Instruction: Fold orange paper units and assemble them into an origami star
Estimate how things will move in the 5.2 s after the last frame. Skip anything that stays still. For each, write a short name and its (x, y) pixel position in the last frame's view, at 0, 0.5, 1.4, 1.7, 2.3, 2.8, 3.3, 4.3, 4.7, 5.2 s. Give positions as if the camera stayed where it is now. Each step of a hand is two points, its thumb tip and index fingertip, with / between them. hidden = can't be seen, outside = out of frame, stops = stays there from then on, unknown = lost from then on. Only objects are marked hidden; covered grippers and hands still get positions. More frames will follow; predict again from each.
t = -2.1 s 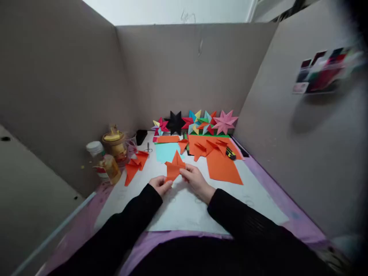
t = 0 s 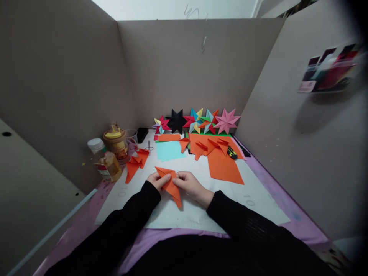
folded orange paper unit: (171, 185) (158, 172) (181, 176) (178, 190) (182, 188) (170, 170) (176, 170) (173, 170) (173, 169) (176, 170)
left hand: (171, 175)/(170, 176) (156, 164)/(155, 169) (168, 174)/(167, 182) (171, 175)/(167, 176) (167, 173)/(166, 180) (159, 166)/(158, 170) (169, 176)/(165, 167) (167, 173)/(164, 168) (163, 171)/(164, 170) (168, 174)/(165, 168)
right hand: (173, 179)/(179, 184) (173, 186)/(175, 190) (184, 166)/(188, 173) (176, 177)/(182, 182) (177, 176)/(181, 180) (189, 159)/(181, 166) (175, 175)/(175, 178) (170, 183)/(170, 186) (180, 170)/(183, 162) (181, 170)/(179, 169)

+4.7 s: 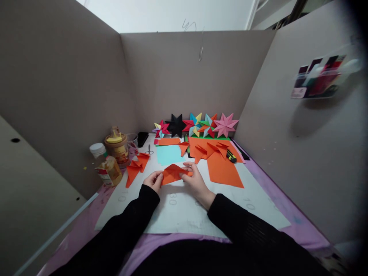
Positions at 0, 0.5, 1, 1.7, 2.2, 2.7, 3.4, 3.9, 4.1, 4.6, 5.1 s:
folded orange paper unit: (174, 173) (176, 174) (179, 181) (176, 172) (173, 173) (172, 178) (170, 176) (168, 171) stops
left hand: (164, 175)/(164, 174) (168, 178)/(166, 171) (167, 179)/(167, 175) (161, 172)/(160, 175) (160, 172)/(159, 174) (162, 172)/(159, 171) (160, 171)/(155, 166) (169, 178)/(165, 177) (173, 183)/(168, 177) stops
right hand: (181, 174)/(184, 166) (181, 173)/(180, 173) (183, 170)/(180, 173) (186, 165)/(177, 172) (181, 178)/(176, 173) (177, 185)/(180, 183) (177, 187)/(179, 189) (174, 186)/(175, 187) (174, 187)/(173, 188) (175, 187)/(175, 189) (175, 186)/(176, 186)

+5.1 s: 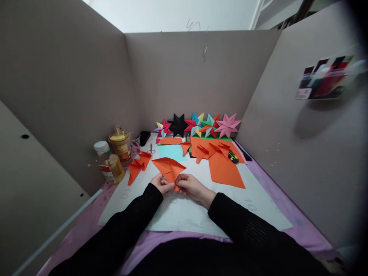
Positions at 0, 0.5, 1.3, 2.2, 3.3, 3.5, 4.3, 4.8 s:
folded orange paper unit: (170, 169) (171, 170) (175, 174) (178, 186) (177, 184) (174, 174) (178, 172) (178, 176)
left hand: (176, 184)/(171, 177) (181, 189)/(174, 177) (182, 196)/(177, 179) (172, 179)/(174, 178) (175, 181)/(172, 173) (170, 176)/(165, 167) (177, 185)/(171, 168) (178, 184)/(176, 172)
right hand: (177, 185)/(177, 185) (173, 183)/(172, 180) (181, 172)/(184, 176) (184, 180)/(181, 183) (183, 177)/(179, 173) (177, 183)/(174, 176) (184, 179)/(179, 180) (182, 181)/(176, 180)

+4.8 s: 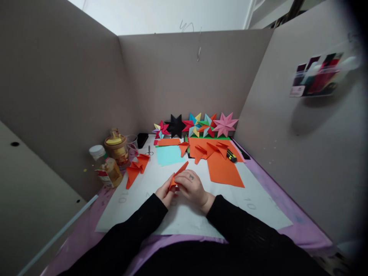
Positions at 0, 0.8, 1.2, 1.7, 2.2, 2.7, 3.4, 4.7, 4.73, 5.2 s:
folded orange paper unit: (176, 178) (166, 172) (177, 173) (174, 172) (171, 175) (166, 174) (164, 171) (160, 169) stops
left hand: (176, 186)/(174, 173) (168, 177)/(169, 173) (174, 183)/(173, 178) (170, 179)/(165, 172) (168, 178)/(164, 174) (165, 176)/(162, 173) (169, 177)/(168, 174) unknown
right hand: (180, 183)/(174, 182) (177, 179)/(182, 163) (177, 178)/(176, 176) (175, 180)/(176, 182) (175, 183)/(173, 179) (174, 185)/(173, 175) (174, 182)/(173, 180) (172, 185)/(171, 181) (172, 185)/(170, 181) (171, 186)/(171, 187)

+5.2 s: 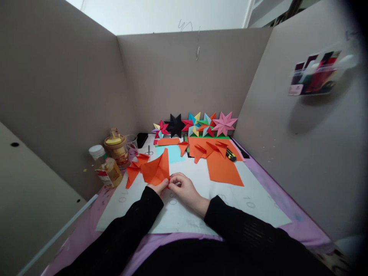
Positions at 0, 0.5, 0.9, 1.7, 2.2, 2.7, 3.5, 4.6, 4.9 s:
folded orange paper unit: (158, 170) (158, 171) (167, 172) (174, 168) (185, 178) (179, 175) (181, 170) (183, 162) (170, 172)
left hand: (167, 179)/(166, 175) (169, 179)/(167, 176) (173, 181)/(169, 178) (172, 182)/(166, 178) (173, 186)/(171, 186) (172, 187)/(169, 182) (173, 186)/(174, 180) (176, 188)/(172, 183) (169, 179)/(166, 184)
right hand: (171, 185)/(171, 187) (171, 186)/(172, 189) (171, 181)/(172, 178) (172, 181)/(170, 179) (175, 184)/(175, 178) (174, 182)/(175, 178) (174, 179)/(174, 177) (177, 174)/(180, 177) (168, 186)/(170, 188)

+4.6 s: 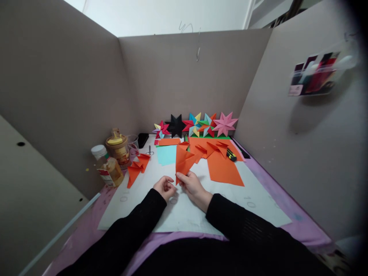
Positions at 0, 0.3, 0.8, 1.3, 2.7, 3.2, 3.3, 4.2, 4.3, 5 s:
folded orange paper unit: (183, 162) (171, 171) (173, 174) (175, 170) (174, 170) (172, 172) (171, 172) (177, 183) (177, 184) (175, 189)
left hand: (177, 188)/(172, 182) (170, 178)/(167, 184) (169, 177)/(166, 184) (166, 175)/(166, 171) (161, 173)/(159, 169) (163, 174)/(160, 170) (163, 173)/(160, 170) (171, 180)/(170, 176) (172, 181)/(171, 177) (168, 184)/(173, 180)
right hand: (177, 174)/(180, 177) (169, 186)/(171, 188) (172, 181)/(173, 185) (184, 170)/(189, 160) (186, 164)/(182, 167) (178, 178)/(175, 177) (178, 178)/(174, 176) (177, 177)/(177, 179) (177, 177)/(178, 178) (178, 181)/(175, 183)

